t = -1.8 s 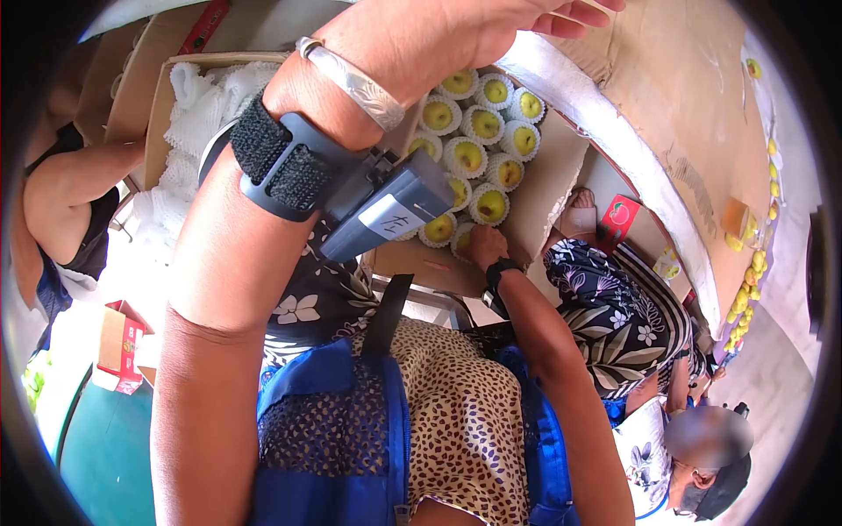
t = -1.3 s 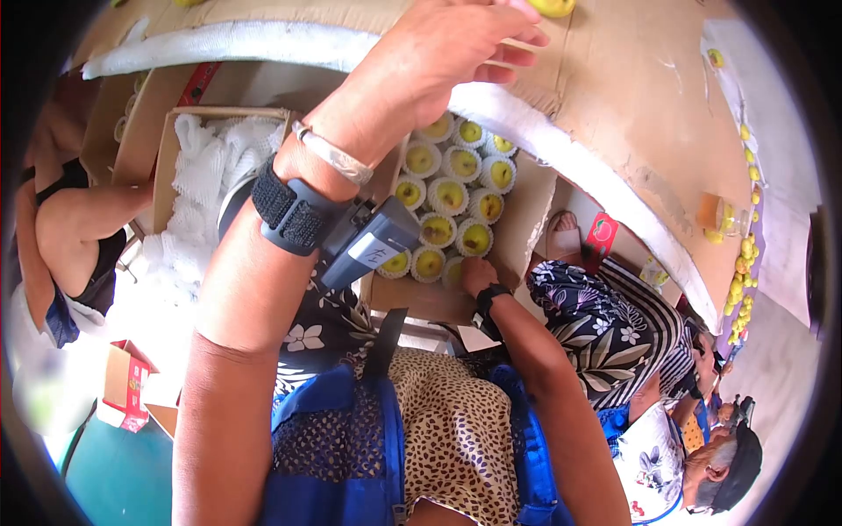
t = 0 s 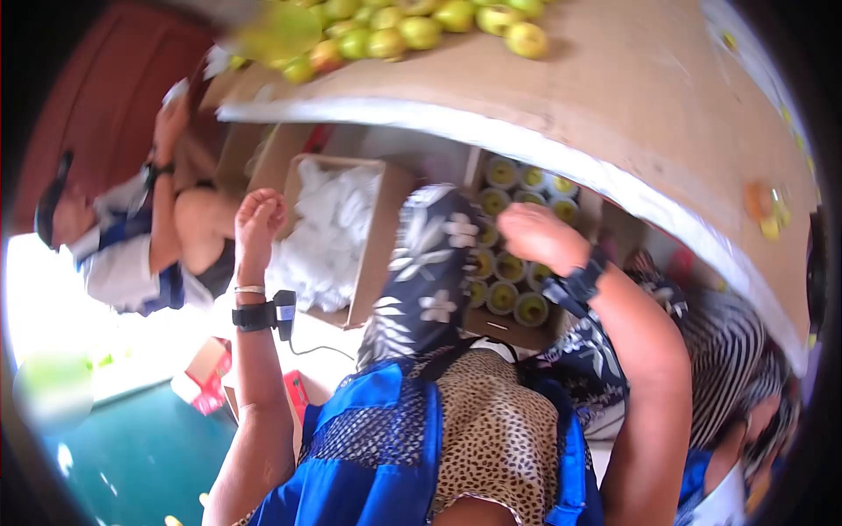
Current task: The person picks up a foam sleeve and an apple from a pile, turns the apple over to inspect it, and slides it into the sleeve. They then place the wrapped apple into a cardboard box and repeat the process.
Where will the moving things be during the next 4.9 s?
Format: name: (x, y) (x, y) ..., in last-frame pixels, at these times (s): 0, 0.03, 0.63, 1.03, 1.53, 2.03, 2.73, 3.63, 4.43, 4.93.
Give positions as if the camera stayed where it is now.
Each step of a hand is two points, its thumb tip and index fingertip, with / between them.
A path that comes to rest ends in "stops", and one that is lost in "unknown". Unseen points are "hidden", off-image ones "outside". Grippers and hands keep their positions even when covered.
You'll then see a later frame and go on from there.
white foam net sleeve: hidden hidden hidden (364, 207) (329, 206) (506, 83) (582, 64) (549, 74) (544, 55) (536, 55)
left hand: (272, 202)/(274, 195) (263, 218)/(265, 212) (327, 285)/(327, 268) (366, 229)/(368, 213) (318, 211)/(318, 210) (492, 92)/(494, 84) (552, 77)/(550, 69) (516, 62)/(514, 49) (513, 40)/(527, 38) (522, 59)/(524, 52)
right hand: (515, 239)/(516, 239) (518, 234)/(518, 233) (521, 227)/(504, 211) (523, 222)/(513, 217) (448, 187)/(451, 178) (496, 118)/(519, 100) (625, 72)/(604, 58) (579, 66)/(559, 64) (593, 65)/(583, 53) (562, 61)/(562, 46)

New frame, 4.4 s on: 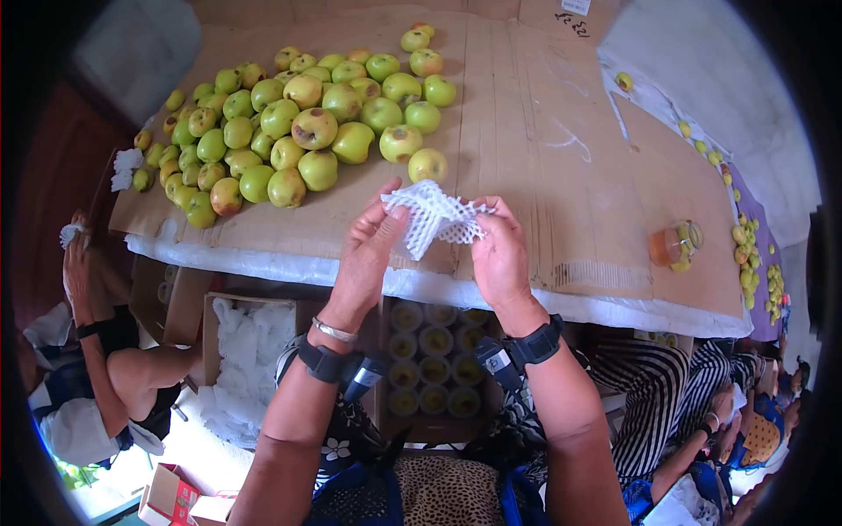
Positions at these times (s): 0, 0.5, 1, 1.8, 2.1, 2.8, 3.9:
white foam net sleeve: (432, 217) (424, 220) (436, 240) (400, 242) (414, 237) (391, 279) (276, 226)
left hand: (400, 209)/(414, 198) (410, 230)/(412, 219) (407, 250)/(416, 237) (387, 211)/(388, 216) (374, 203)/(371, 193) (386, 236)/(405, 240) (277, 206)/(262, 188)
right hand: (479, 215)/(470, 204) (449, 222)/(448, 197) (464, 208)/(451, 213) (422, 277)/(423, 255) (428, 272)/(415, 269) (404, 315)/(396, 328) (293, 136)/(337, 114)

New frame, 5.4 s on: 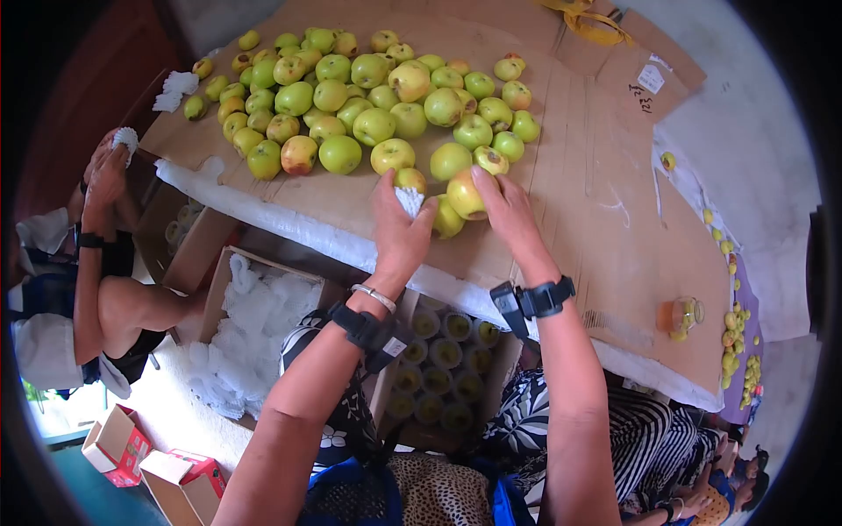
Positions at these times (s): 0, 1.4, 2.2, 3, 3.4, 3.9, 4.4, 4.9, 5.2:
white foam net sleeve: (409, 201) (394, 196) (475, 254) (501, 259) (521, 261) (531, 248) (555, 245) (530, 245) (536, 248)
large yellow apple with brown patch: (467, 195) (516, 235) (555, 235) (558, 265) (595, 268) (607, 279) (563, 303) (570, 294) (548, 288)
yellow-green apple with dark spots: (410, 183) (432, 181) stops
smooth green apple: (446, 217) (465, 211) stops
left hand: (429, 205)/(390, 173) (412, 194)/(387, 172) (481, 225)/(466, 188) (499, 263)/(497, 250) (526, 270)/(523, 252) (511, 254)/(528, 240) (539, 272)/(536, 268) (513, 243)/(507, 235) (523, 264)/(526, 250)
right hand: (475, 173)/(482, 189) (502, 313)/(529, 251) (584, 236)/(549, 217) (541, 290)/(586, 240) (592, 288)/(604, 252) (629, 300)/(595, 258) (574, 326)/(558, 272) (584, 305)/(559, 267) (554, 301)/(541, 269)

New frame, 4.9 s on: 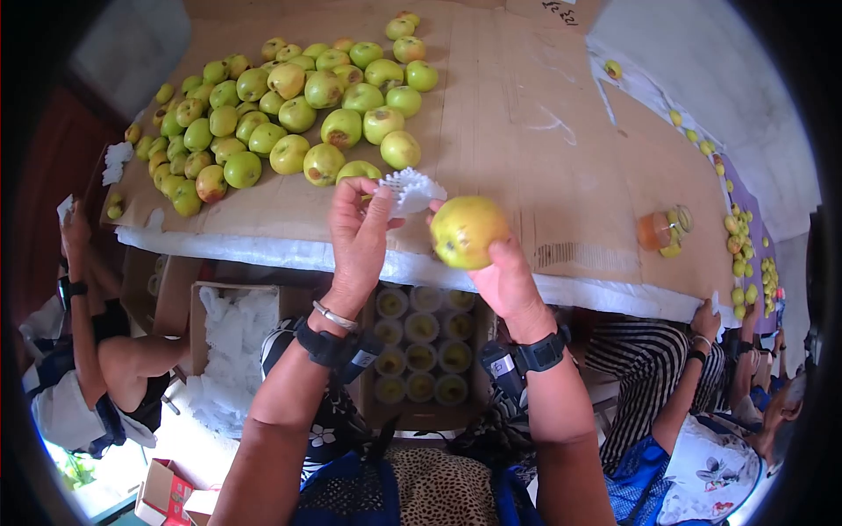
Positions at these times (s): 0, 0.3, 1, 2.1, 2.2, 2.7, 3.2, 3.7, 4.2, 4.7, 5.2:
white foam net sleeve: (410, 192) (426, 194) (444, 180) (423, 181) (417, 171) (432, 177) (405, 187) (443, 184) (448, 195) (439, 230) (394, 221)
large yellow apple with brown patch: (470, 233) (443, 233) (460, 210) (433, 205) (421, 196) (429, 204) (405, 191) (442, 200) (447, 200) (434, 221) (391, 215)
left hand: (390, 196)/(380, 191) (417, 215)/(413, 199) (436, 231)/(439, 214) (428, 226)/(400, 204) (414, 215)/(382, 187) (426, 221)/(405, 181) (402, 211)/(374, 181) (422, 215)/(419, 176) (427, 234)/(435, 218) (394, 185)/(381, 156) (356, 186)/(401, 173)
right hand: (484, 242)/(454, 206) (445, 247)/(433, 214) (438, 234)/(480, 182) (438, 234)/(460, 175) (444, 235)/(463, 181) (466, 213)/(471, 197) (424, 246)/(429, 232) (430, 228)/(470, 181) (435, 225)/(460, 193) (432, 235)/(433, 211) (447, 232)/(478, 187)

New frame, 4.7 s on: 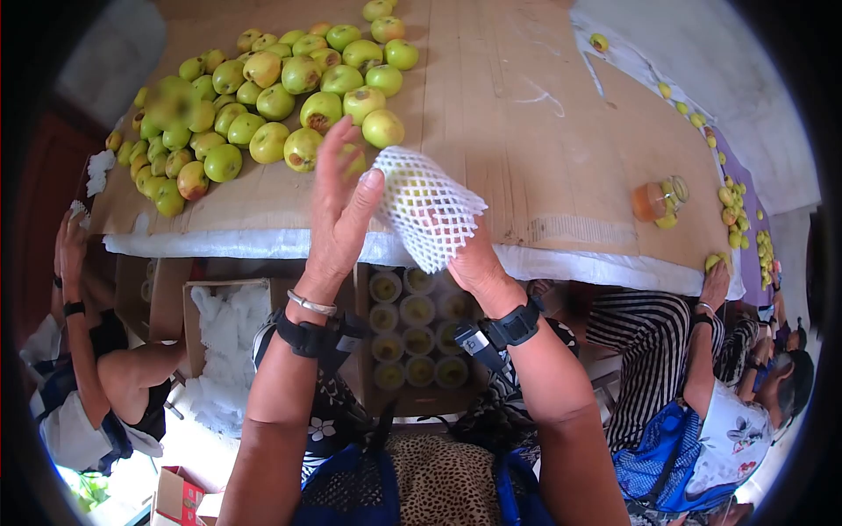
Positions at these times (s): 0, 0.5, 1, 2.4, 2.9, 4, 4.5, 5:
white foam net sleeve: (426, 206) (378, 201) (408, 213) (386, 197) (403, 192) (415, 227) (390, 231) (364, 204)
large yellow apple with brown patch: (421, 197) (375, 194) (398, 204) (383, 198) (395, 201) (416, 226) (388, 223) (364, 197)
left hand: (374, 160)/(360, 132) (337, 167)/(383, 150) (358, 174)/(384, 160) (338, 168)/(378, 159) (350, 177)/(380, 169) (399, 200)/(403, 197) (358, 182)/(398, 176) (318, 170)/(354, 163)
right hand: (419, 212)/(419, 188) (434, 206)/(465, 158) (411, 238)/(437, 188) (411, 215)/(415, 190) (442, 199)/(439, 187) (412, 238)/(426, 194) (432, 211)/(428, 195) (409, 230)/(412, 202)

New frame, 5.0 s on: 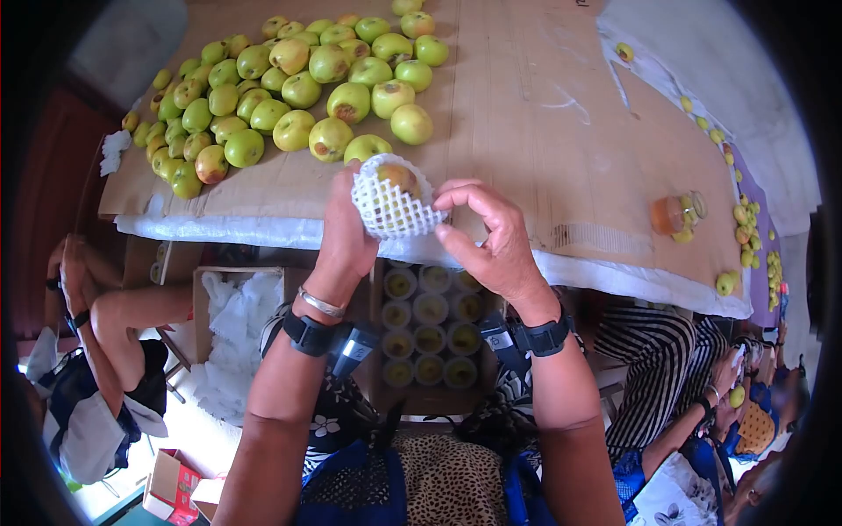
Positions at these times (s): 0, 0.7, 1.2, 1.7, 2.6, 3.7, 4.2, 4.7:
white foam net sleeve: (393, 200) (403, 192) (387, 183) (413, 199) (412, 203) (421, 208) (421, 224) (401, 244)
large yellow apple with brown patch: (392, 192) (403, 188) (381, 180) (410, 200) (414, 196) (421, 207) (419, 214) (399, 241)
left hand: (347, 162)/(383, 157) (362, 163)/(383, 161) (333, 163)/(373, 145) (360, 170)/(390, 149) (363, 174)/(403, 160) (387, 171)/(423, 168) (386, 177)/(428, 175) (363, 207)/(401, 199)
right hand: (439, 229)/(445, 202) (429, 225)/(426, 215) (430, 216)/(438, 198) (448, 195)/(444, 189) (389, 258)/(461, 153) (406, 247)/(435, 162) (394, 246)/(431, 177) (386, 312)/(428, 197)

